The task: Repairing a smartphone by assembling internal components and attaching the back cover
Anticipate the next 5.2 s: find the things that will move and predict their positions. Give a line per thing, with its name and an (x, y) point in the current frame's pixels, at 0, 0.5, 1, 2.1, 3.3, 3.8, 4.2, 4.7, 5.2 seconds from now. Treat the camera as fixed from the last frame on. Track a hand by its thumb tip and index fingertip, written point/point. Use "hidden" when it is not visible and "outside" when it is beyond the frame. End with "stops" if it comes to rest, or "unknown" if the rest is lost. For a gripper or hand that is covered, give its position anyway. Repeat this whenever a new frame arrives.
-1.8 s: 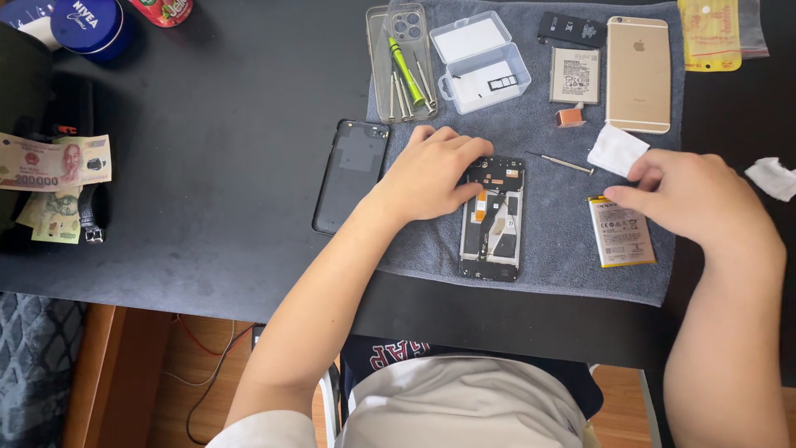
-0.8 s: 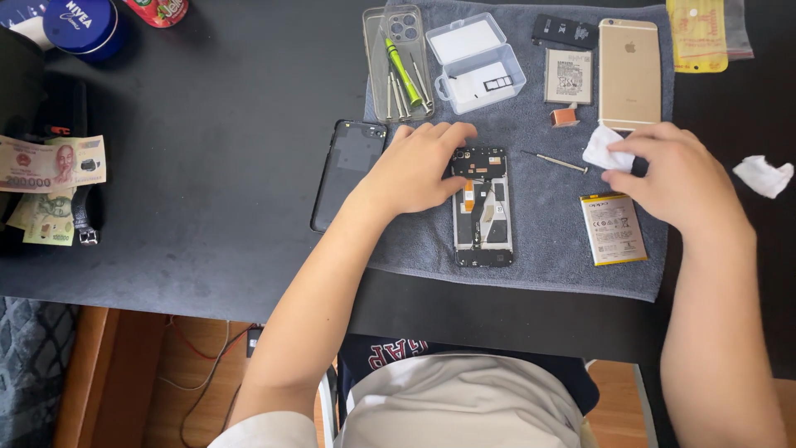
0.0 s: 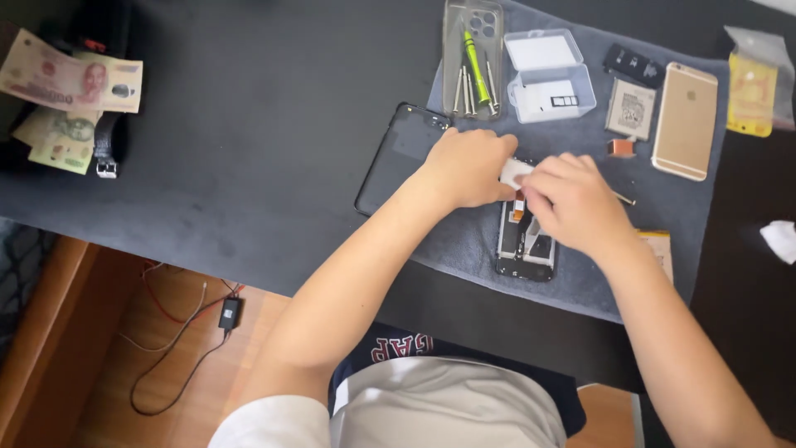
black smartphone body: (526, 229) (527, 229) (529, 220) (528, 222) (526, 221) (527, 221) (525, 221) (523, 208) (523, 214)
white cleaning wipe: (516, 173) (517, 159) (618, 133) (540, 178) (547, 225) (555, 225) (547, 219) (504, 251) (516, 247)
left hand: (512, 194)/(507, 158) (512, 193)/(506, 154) (515, 196)/(501, 157) (510, 169)/(511, 149) (517, 191)/(507, 164) (514, 193)/(517, 156) (514, 192)/(515, 158) (514, 187)/(514, 162) (518, 186)/(514, 161)
right hand: (526, 188)/(523, 192) (526, 177)/(527, 183) (641, 126)/(634, 136) (548, 183)/(538, 178) (553, 225)/(547, 229) (560, 225)/(553, 230) (555, 220)/(545, 220) (515, 253)/(508, 262) (519, 246)/(526, 257)

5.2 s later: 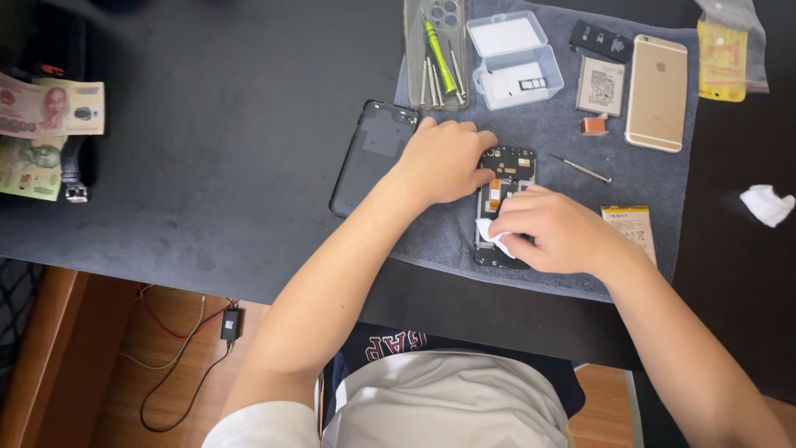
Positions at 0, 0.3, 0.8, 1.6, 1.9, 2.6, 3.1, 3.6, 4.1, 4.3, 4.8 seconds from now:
black smartphone body: (501, 200) (505, 207) (502, 207) (500, 208) (504, 209) (503, 209) (501, 230) (492, 201) (492, 201) (491, 225) (503, 209)
white cleaning wipe: (494, 235) (503, 259) (511, 256) (480, 261) (530, 220) (527, 212) (493, 201) (486, 219) (484, 212) (480, 201) (558, 184)
left hand: (493, 173)/(487, 148) (490, 175)/(488, 148) (490, 175)/(490, 146) (474, 166)/(482, 151) (473, 169)/(480, 154) (475, 168)/(482, 147) (474, 168)/(482, 149) (476, 166)/(484, 150) (475, 168)/(482, 151) (474, 167)/(481, 153) (475, 164)/(472, 161)
right hand: (497, 234)/(505, 244) (514, 263)/(517, 274) (524, 266)/(524, 271) (494, 269)/(494, 278) (540, 226)/(537, 234) (538, 215)/(535, 218) (503, 206)/(491, 208) (497, 220)/(496, 230) (497, 219)/(498, 229) (493, 207)/(493, 217) (562, 193)/(562, 192)

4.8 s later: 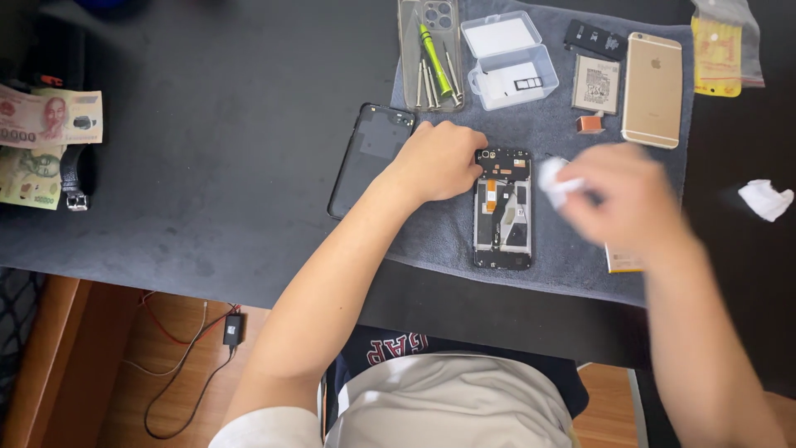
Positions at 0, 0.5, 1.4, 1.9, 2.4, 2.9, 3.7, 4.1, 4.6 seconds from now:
white battery with yellow edges: (622, 259) (622, 259) (622, 259) (622, 259) (630, 244) (628, 250) (509, 217) stops
white cleaning wipe: (556, 182) (677, 146) (664, 138) (618, 170) stops
left hand: (474, 164)/(471, 161) (469, 164)/(482, 149) (471, 165)/(481, 147) (470, 165)/(475, 155) (471, 166)/(480, 150) (472, 165)/(480, 150) (474, 168)/(484, 143) stops
right hand: (560, 190)/(560, 190) (683, 162)/(688, 133) (675, 119)/(674, 117) (642, 192)/(654, 118) (621, 244)/(627, 215) (652, 232)/(630, 209) (530, 192)/(512, 177) (521, 211)/(511, 180) (516, 214)/(507, 185)

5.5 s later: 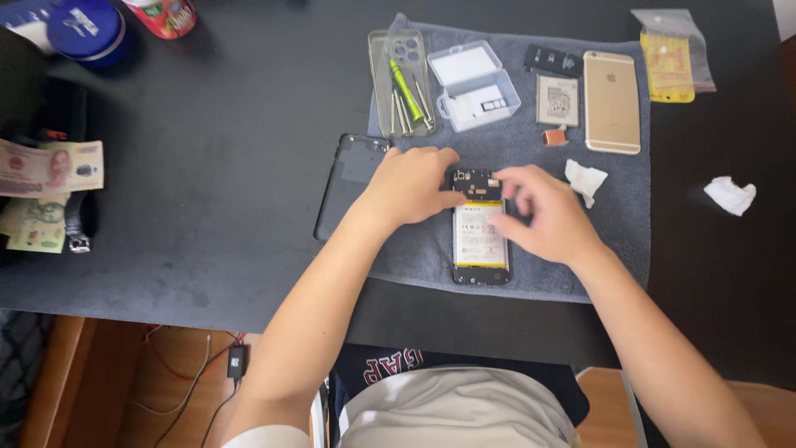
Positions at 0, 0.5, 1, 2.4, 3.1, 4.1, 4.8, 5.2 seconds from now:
black smartphone body: (479, 227) (479, 227) (479, 227) hidden hidden (520, 211) (509, 209) (504, 213)
black phone back cover: (351, 185) (359, 195) (316, 136) (479, 227) (482, 225) (514, 221) (507, 217) (502, 220)
left hand: (458, 198)/(453, 162) (394, 185)/(339, 130) (317, 155)/(304, 134) (462, 181)/(445, 174) (471, 179)/(459, 153) (515, 201)/(513, 193) (476, 211)/(483, 200) (480, 214)/(470, 210)
right hand: (496, 219)/(496, 178) (530, 185)/(529, 170) (542, 176)/(538, 170) (506, 218)/(505, 187) (503, 216)/(503, 192) (536, 218)/(544, 205) (526, 219)/(531, 214) (515, 220)/(515, 216)

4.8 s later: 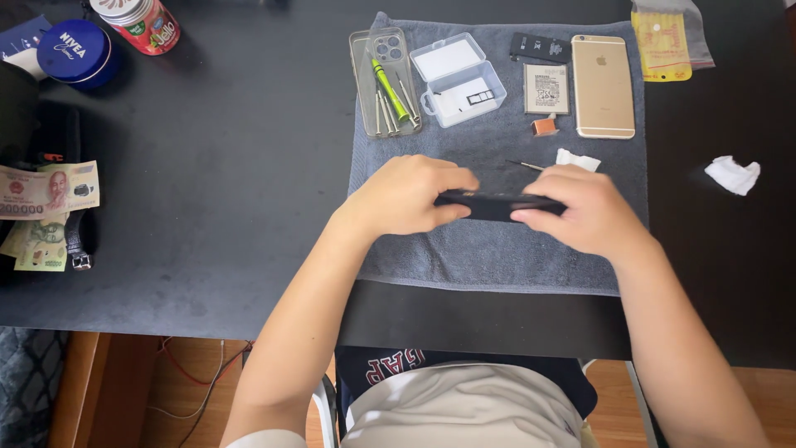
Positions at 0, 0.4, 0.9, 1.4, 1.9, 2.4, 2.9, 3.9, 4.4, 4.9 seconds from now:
black smartphone body: (498, 203) (493, 207) (490, 211) (487, 209) (498, 217) (512, 215) (510, 221) (508, 238) (510, 241) (495, 207)
black phone back cover: (498, 210) (493, 214) (490, 216) (487, 214) (498, 219) (511, 218) (510, 223) (508, 239) (510, 243) (494, 210)
left hand: (464, 207)/(470, 196) (468, 210)/(458, 206) (465, 222)/(452, 209) (451, 211)/(426, 211) (489, 222)/(479, 210) (505, 223)/(499, 210) (509, 229)/(502, 219) (522, 252)/(511, 239) (517, 241)/(519, 241) (466, 199)/(467, 189)
right hand: (518, 212)/(522, 207) (506, 214)/(506, 209) (497, 219)/(504, 213) (517, 223)/(522, 218) (500, 222)/(509, 216) (516, 217)/(525, 210) (525, 229)/(526, 219) (516, 243)/(516, 236) (515, 244)/(513, 241) (508, 219)/(527, 217)

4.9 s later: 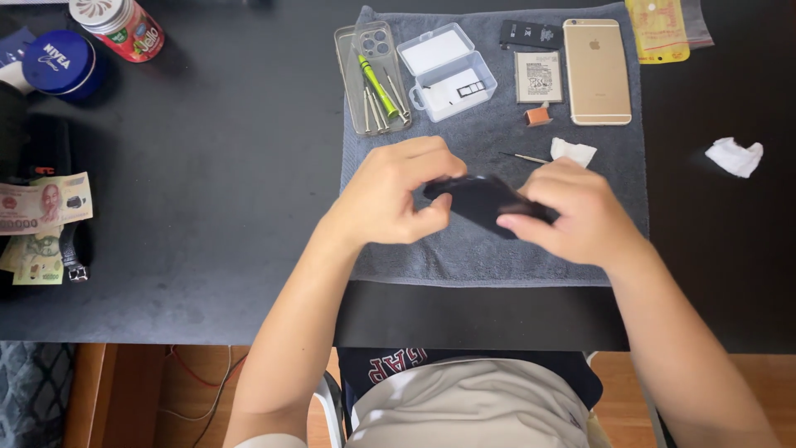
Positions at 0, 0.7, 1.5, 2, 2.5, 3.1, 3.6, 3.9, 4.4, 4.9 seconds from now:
black smartphone body: (488, 203) (493, 214) (492, 215) (488, 170) (471, 201) (479, 194) stops
black phone back cover: (488, 207) (493, 216) (492, 216) (488, 172) (472, 205) (479, 198) stops
black SIM card tray: (470, 88) (470, 88) (470, 88) (470, 88) (470, 88) (470, 88) (464, 90) (465, 87) (466, 82) (458, 61)
left hand: (456, 197)/(458, 186) (474, 218)/(467, 210) (462, 213)/(459, 208) (463, 182)/(457, 141) (430, 203)/(437, 192) (428, 207)/(410, 203) (427, 206)/(413, 202) (428, 206)/(417, 201) stops
right hand: (503, 215)/(522, 212) (501, 222)/(509, 216) (500, 223)/(509, 217) (487, 206)/(484, 198) (500, 192)/(504, 187) (477, 83)/(477, 86) (472, 93)/(472, 85) (476, 77)/(453, 86) (471, 89)/(473, 83) (468, 61)/(460, 58)

